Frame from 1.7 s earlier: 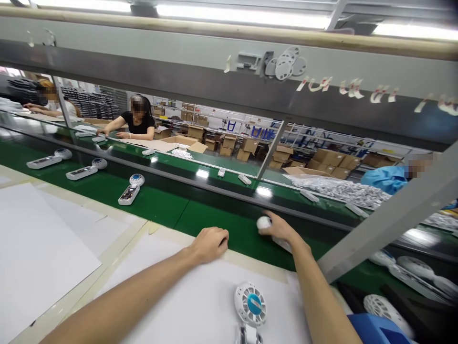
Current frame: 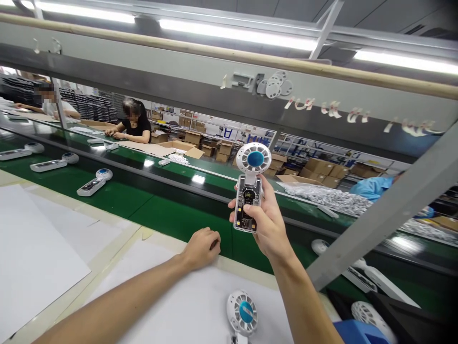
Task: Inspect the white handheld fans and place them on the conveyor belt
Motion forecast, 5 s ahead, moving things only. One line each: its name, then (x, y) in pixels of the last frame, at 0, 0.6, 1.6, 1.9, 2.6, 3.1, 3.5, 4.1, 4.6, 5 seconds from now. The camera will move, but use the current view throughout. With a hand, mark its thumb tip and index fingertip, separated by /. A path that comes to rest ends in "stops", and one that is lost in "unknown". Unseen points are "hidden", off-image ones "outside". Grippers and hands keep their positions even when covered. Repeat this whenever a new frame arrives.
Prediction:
white handheld fan: (250, 187) (255, 186) (260, 186) (271, 193) (294, 209) (218, 226) stops
white handheld fan: hidden (265, 241) (265, 241) (265, 241) (265, 241) (265, 241) (254, 227) (215, 198) (223, 192) (217, 177)
white handheld fan: hidden hidden hidden hidden (288, 244) (288, 244) (288, 244) (274, 236) (265, 231) (268, 196)
left hand: (216, 243)/(218, 247) (217, 246)/(218, 250) (216, 246)/(218, 249) (217, 246)/(220, 249) (220, 242)/(222, 233) (221, 251)/(226, 243) (219, 240)/(221, 241) (216, 211)/(215, 203) (207, 194)/(206, 193) (216, 196)/(214, 179)
right hand: (244, 204)/(254, 173) (249, 207)/(256, 173) (253, 201)/(258, 173) unknown

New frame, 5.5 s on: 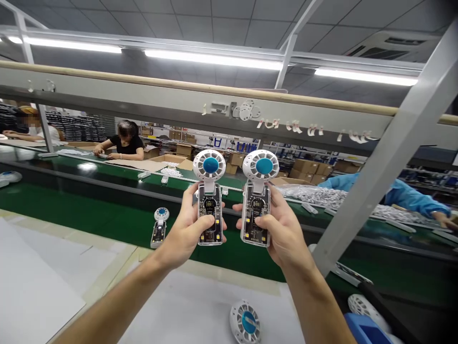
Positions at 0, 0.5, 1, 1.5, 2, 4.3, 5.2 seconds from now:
white handheld fan: (210, 197) (202, 197) (201, 205) (205, 206) (203, 206) (179, 203) (168, 219)
white handheld fan: (258, 198) (252, 197) (250, 200) (248, 204) (248, 204) (325, 228) (248, 235)
left hand: (217, 212)/(204, 184) (215, 213)/(204, 184) (216, 215)/(206, 182) (221, 224)/(208, 185) (220, 216)/(206, 186) (191, 204)/(185, 204) (174, 222)/(174, 217)
right hand: (254, 216)/(256, 182) (248, 217)/(254, 181) (245, 217)/(252, 181) (246, 224)/(248, 183) (245, 217)/(249, 182) (268, 224)/(274, 202) (224, 234)/(227, 229)

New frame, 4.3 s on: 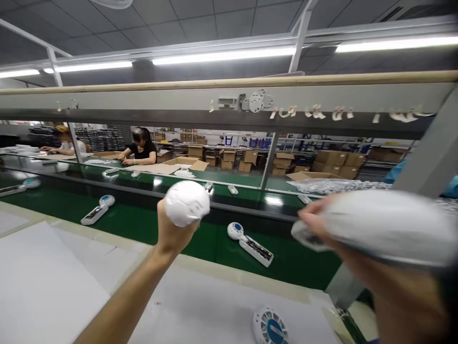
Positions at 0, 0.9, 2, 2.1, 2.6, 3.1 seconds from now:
white handheld fan: (186, 204) (182, 221) (93, 209) stops
white handheld fan: (365, 227) (268, 236) (154, 221) stops
white handheld fan: (250, 245) (250, 245) (260, 193) (260, 193) (260, 197) (261, 198)
left hand: (204, 205)/(197, 205) (189, 224)/(189, 218) (198, 228)/(200, 226) stops
right hand: (291, 225)/(296, 199) (242, 235)/(244, 230) (255, 206)/(256, 190) (254, 206)/(257, 188) (253, 216)/(257, 189) (257, 218)/(257, 191)

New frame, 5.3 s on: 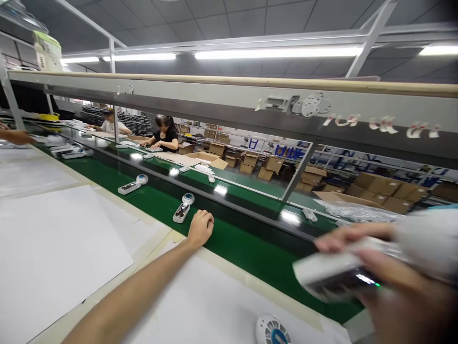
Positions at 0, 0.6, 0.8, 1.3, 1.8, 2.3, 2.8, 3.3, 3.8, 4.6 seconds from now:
white handheld fan: (376, 263) (277, 246) (269, 241) (155, 194) stops
white handheld fan: hidden (346, 283) (346, 283) (327, 275) (310, 268) (313, 227) (356, 212) (400, 214) (406, 216) (442, 215)
right hand: (339, 241)/(328, 234) (258, 231)/(260, 230) (253, 248)/(257, 252) (289, 252)/(291, 247) (301, 270)/(306, 270) (296, 222)/(291, 224) (310, 221)/(321, 192) (319, 223)/(332, 189) (319, 222)/(330, 189) (322, 224)/(322, 191)

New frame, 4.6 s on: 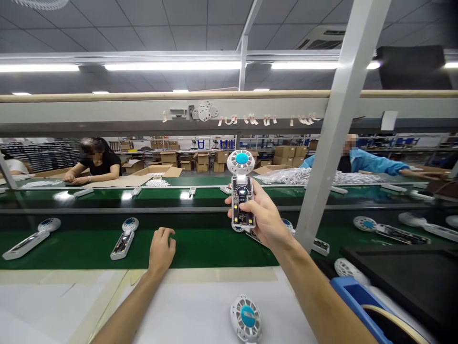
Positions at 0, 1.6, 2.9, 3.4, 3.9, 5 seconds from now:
white handheld fan: (243, 189) (236, 233) (220, 249) stops
white handheld fan: (329, 236) (329, 236) (202, 248) (214, 254) hidden (152, 221)
white handheld fan: (311, 242) hidden (239, 226) (246, 198) (243, 192) (233, 199)
left hand: (171, 238)/(175, 236) (171, 240)/(176, 239) (196, 237)/(190, 237) (183, 228)/(183, 228) (183, 222)/(176, 193) (191, 224)/(175, 191)
right hand: (240, 204)/(238, 177) (237, 224)/(242, 224) (234, 230)/(237, 233) (245, 205)/(241, 196) (244, 209)/(236, 182) (231, 221)/(229, 184)

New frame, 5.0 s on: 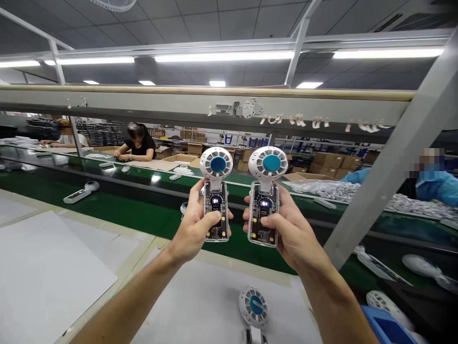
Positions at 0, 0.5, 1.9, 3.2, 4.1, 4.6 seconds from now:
white handheld fan: (216, 194) (220, 198) (175, 261) (165, 281) stops
white handheld fan: (266, 196) (261, 196) (238, 213) (214, 222) stops
white handheld fan: (376, 266) (376, 266) (376, 266) (376, 266) (237, 210) (240, 191)
white handheld fan: (431, 272) (431, 272) (431, 272) hidden (262, 225) (263, 192)
left hand: (223, 210)/(209, 180) (224, 215)/(211, 183) (185, 276)/(179, 246) (208, 219)/(206, 205) (238, 210)/(239, 211) (245, 207)/(236, 185)
right hand: (259, 215)/(261, 182) (255, 212)/(255, 184) (228, 207)/(230, 205) unknown

